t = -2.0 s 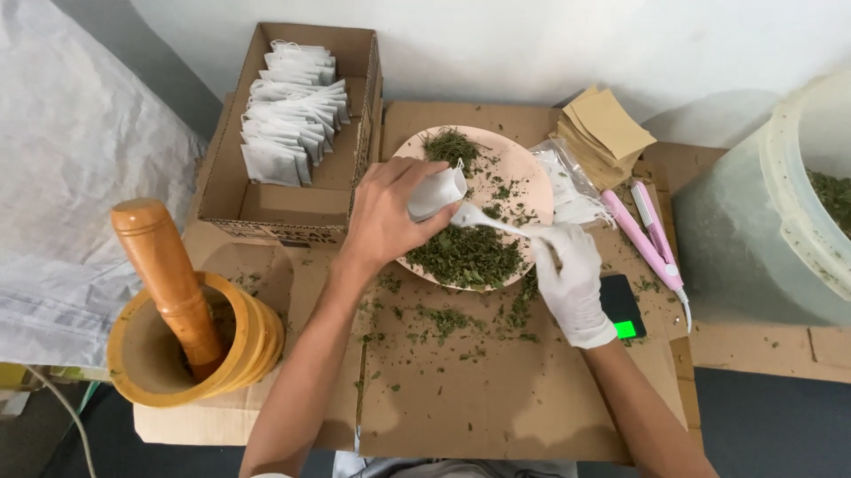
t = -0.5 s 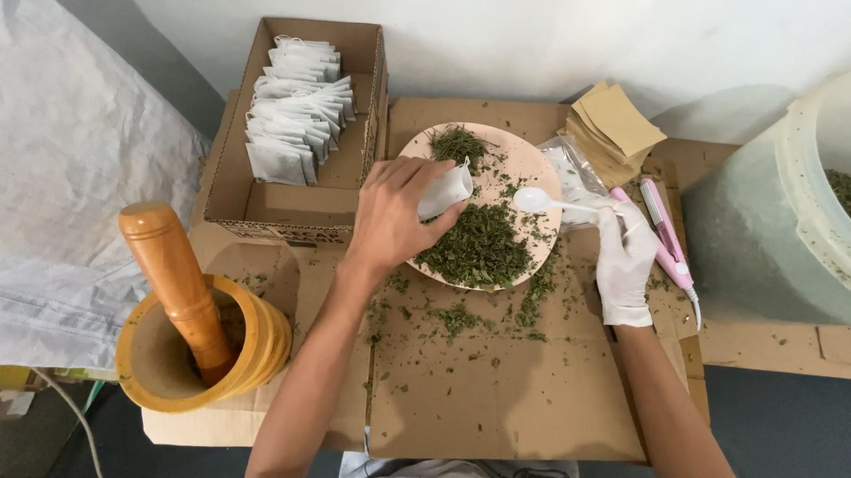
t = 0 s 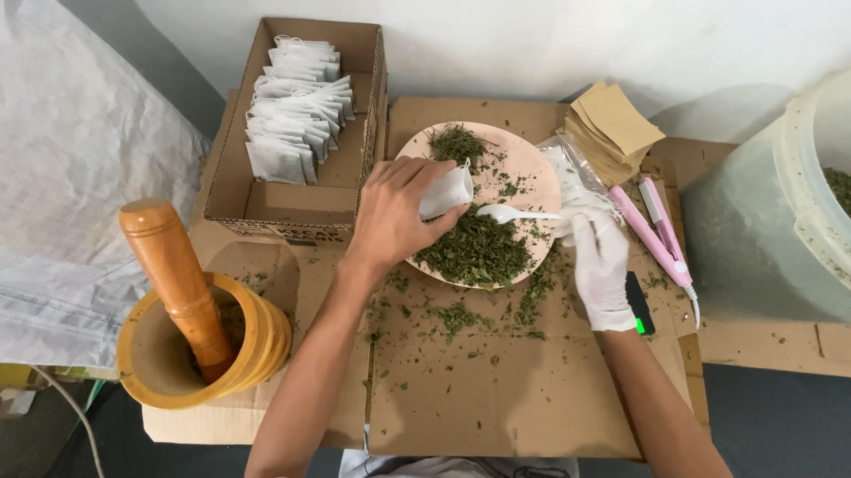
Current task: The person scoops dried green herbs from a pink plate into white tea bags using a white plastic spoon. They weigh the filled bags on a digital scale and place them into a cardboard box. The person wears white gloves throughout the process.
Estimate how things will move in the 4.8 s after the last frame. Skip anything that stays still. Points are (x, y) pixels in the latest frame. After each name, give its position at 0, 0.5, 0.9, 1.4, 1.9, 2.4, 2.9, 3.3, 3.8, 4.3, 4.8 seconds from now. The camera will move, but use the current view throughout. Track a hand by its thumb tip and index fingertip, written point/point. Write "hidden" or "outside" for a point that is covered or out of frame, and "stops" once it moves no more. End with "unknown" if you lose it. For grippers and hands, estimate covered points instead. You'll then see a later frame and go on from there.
white tea bag: (447, 191) (444, 197) (434, 187) (437, 203) (452, 209) (451, 207) stops
white plastic spoon: (521, 215) (519, 233) (520, 233) (516, 240) (561, 216) (514, 260) (517, 255) (530, 256) (548, 267) (535, 236) (493, 255)
left hand: (461, 209)/(454, 168) (455, 213)/(451, 177) (449, 191)/(440, 170) (452, 212)/(446, 191) (459, 222)/(462, 187) stops
right hand: (582, 216)/(561, 217) (567, 219)/(552, 223) (559, 213)/(552, 217) (558, 229)/(560, 230) (602, 207)/(596, 216) (566, 234)/(559, 233) (561, 239)/(552, 234) (570, 228)/(561, 229) (588, 219)/(576, 225) (590, 216)/(581, 216) (535, 242)/(528, 241)

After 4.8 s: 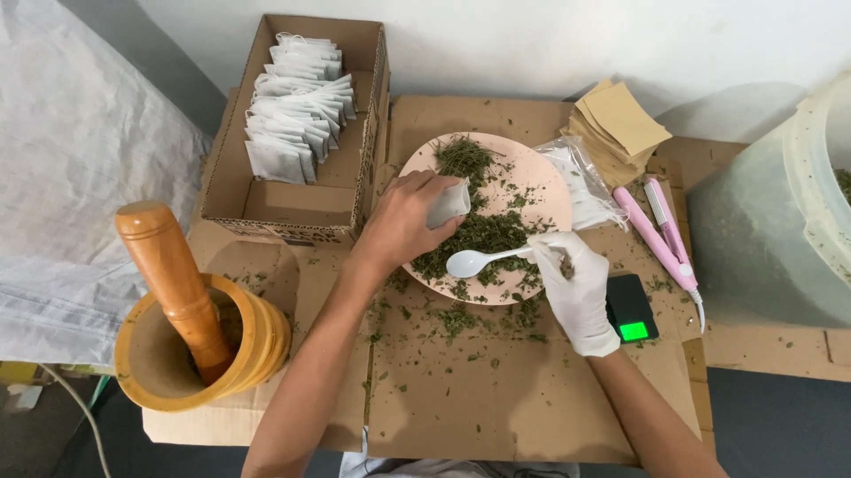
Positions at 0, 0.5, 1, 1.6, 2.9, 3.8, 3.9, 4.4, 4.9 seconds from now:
white tea bag: (449, 203) (455, 211) (471, 223) (495, 240) (467, 206) (474, 211) (478, 215) (494, 236) (497, 241)
white plastic spoon: (493, 256) (550, 230) (567, 222) (551, 235) (524, 234) (557, 220) (562, 220) (558, 227) (554, 236)
left hand: (457, 220)/(460, 182) (461, 228)/(467, 188) (478, 243)/(485, 200) (505, 260)/(514, 222) (490, 218)/(475, 173) (493, 228)/(485, 181) (495, 235)/(491, 188) (511, 254)/(514, 210) (515, 250)/(521, 214)
right hand: (537, 244)/(529, 242) (596, 218)/(590, 224) (624, 211)/(614, 214) (602, 217)/(598, 219) (574, 228)/(571, 230) (611, 209)/(601, 213) (625, 208)/(615, 209) (618, 217)/(605, 222) (612, 223)/(604, 223)

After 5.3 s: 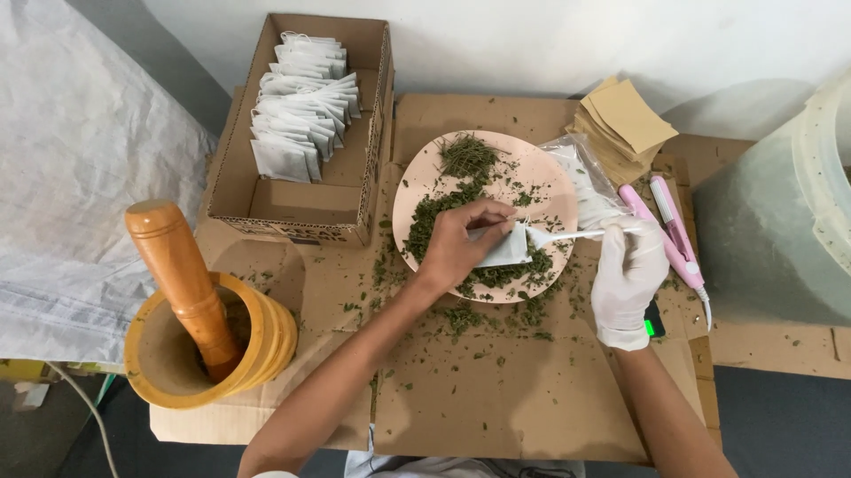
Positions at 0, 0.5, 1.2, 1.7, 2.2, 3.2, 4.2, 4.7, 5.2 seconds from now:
white tea bag: (504, 246) (520, 238) (514, 240) (509, 238) (479, 205) (473, 202) (507, 234) stops
white plastic spoon: (561, 236) (569, 236) (570, 245) (575, 243) (540, 234) (542, 234) (569, 229) (573, 238) (566, 230)
left hand: (507, 226)/(515, 212) (525, 269)/(531, 212) (524, 261)/(524, 220) (523, 259)/(525, 213) (502, 222)/(489, 178) (500, 213)/(482, 169) (523, 254)/(523, 207) (519, 248)/(517, 203) (521, 240)/(521, 205)
right hand: (618, 220)/(607, 222) (625, 224)/(616, 225) (589, 250)/(602, 248) (610, 252)/(613, 248) (594, 219)/(585, 227) (590, 216)/(582, 219) (636, 220)/(620, 226) (602, 256)/(606, 251) (627, 234)/(614, 239)

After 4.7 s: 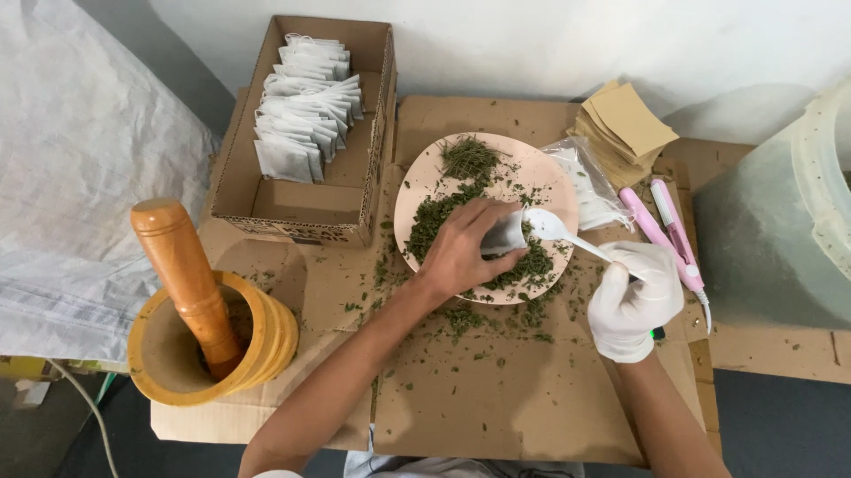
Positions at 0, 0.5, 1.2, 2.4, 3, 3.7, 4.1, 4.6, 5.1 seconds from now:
white tea bag: (505, 232) (504, 233) (484, 218) (485, 219) (499, 234) (497, 229) (492, 214) (501, 218) (513, 207)
white plastic spoon: (574, 239) (567, 232) (557, 240) (580, 218) (558, 233) (573, 223) (531, 229) (527, 257) (527, 257)
left hand: (520, 249)/(519, 204) (523, 242)/(523, 206) (474, 193)/(492, 177) (477, 200)/(498, 186) (497, 210)/(516, 200) (489, 207)/(504, 197) (476, 197)/(483, 183) (484, 201)/(489, 184) (490, 201)/(506, 202)
right hand: (603, 257)/(607, 252) (628, 235)/(615, 241) (605, 224)/(598, 228) (652, 211)/(634, 209) (612, 231)/(599, 231) (630, 248)/(621, 244) (558, 238)/(562, 230) (522, 226)/(531, 220) (533, 196)/(543, 187)

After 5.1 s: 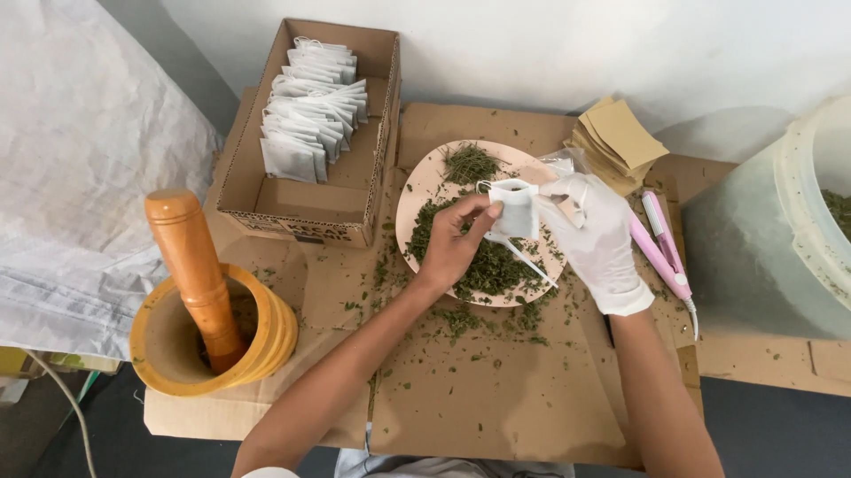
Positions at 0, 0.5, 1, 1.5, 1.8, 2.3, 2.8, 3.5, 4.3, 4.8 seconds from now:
white tea bag: (513, 211) (500, 233) (506, 227) (510, 224) (511, 224) (505, 226) (508, 224) (510, 225) (511, 218) (514, 215)
left hand: (491, 205)/(506, 206) (498, 207)/(503, 209) (501, 213)/(497, 222) (504, 215)/(500, 220) (508, 219)/(511, 220) (508, 221)/(513, 221) (503, 214)/(513, 219) (503, 219)/(514, 225) (518, 248)/(515, 219) (512, 233)/(516, 221)
right hand: (533, 200)/(542, 193) (515, 217)/(521, 212) (526, 211)/(530, 204) (530, 211)/(532, 206) (533, 205)/(536, 200) (522, 212)/(526, 205) (535, 207)/(535, 207) (535, 209)/(536, 208) stops

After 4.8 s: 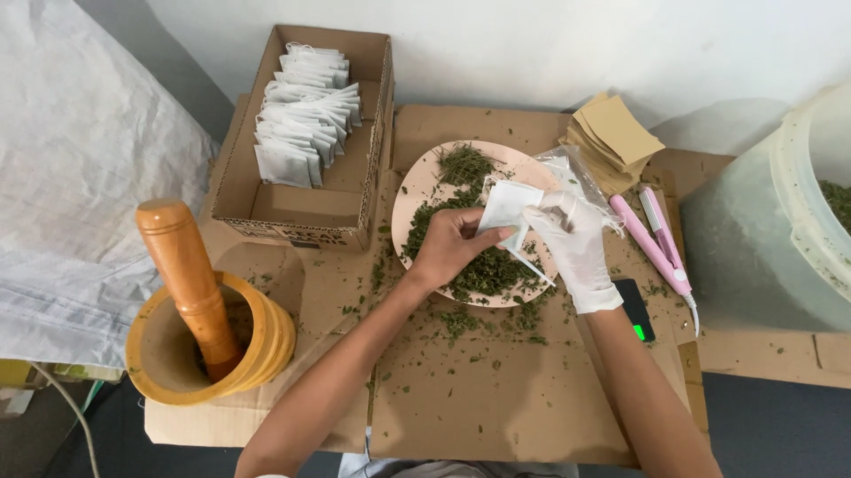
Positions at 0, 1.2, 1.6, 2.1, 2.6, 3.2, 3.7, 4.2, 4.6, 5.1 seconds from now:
white tea bag: (508, 214) (502, 214) (498, 222) (511, 210) (511, 206) (501, 225) (502, 221) (507, 220) (514, 206) (532, 215)
left hand: (506, 232)/(510, 220) (502, 223)/(506, 208) (505, 229)/(508, 207) (502, 229)/(509, 217) (495, 217)/(501, 223) (493, 215)/(497, 217) (490, 214)/(494, 222) (491, 210)/(495, 225) (491, 216)/(494, 199) (504, 221)/(508, 221)
right hand: (525, 210)/(532, 212) (523, 216)/(534, 210) (518, 217)/(529, 210) (531, 205)/(539, 205) (536, 202)/(539, 191) (514, 220)/(519, 211) (520, 213)/(523, 204) (528, 211)/(531, 205) (537, 197)/(539, 193) (561, 209)/(566, 203)

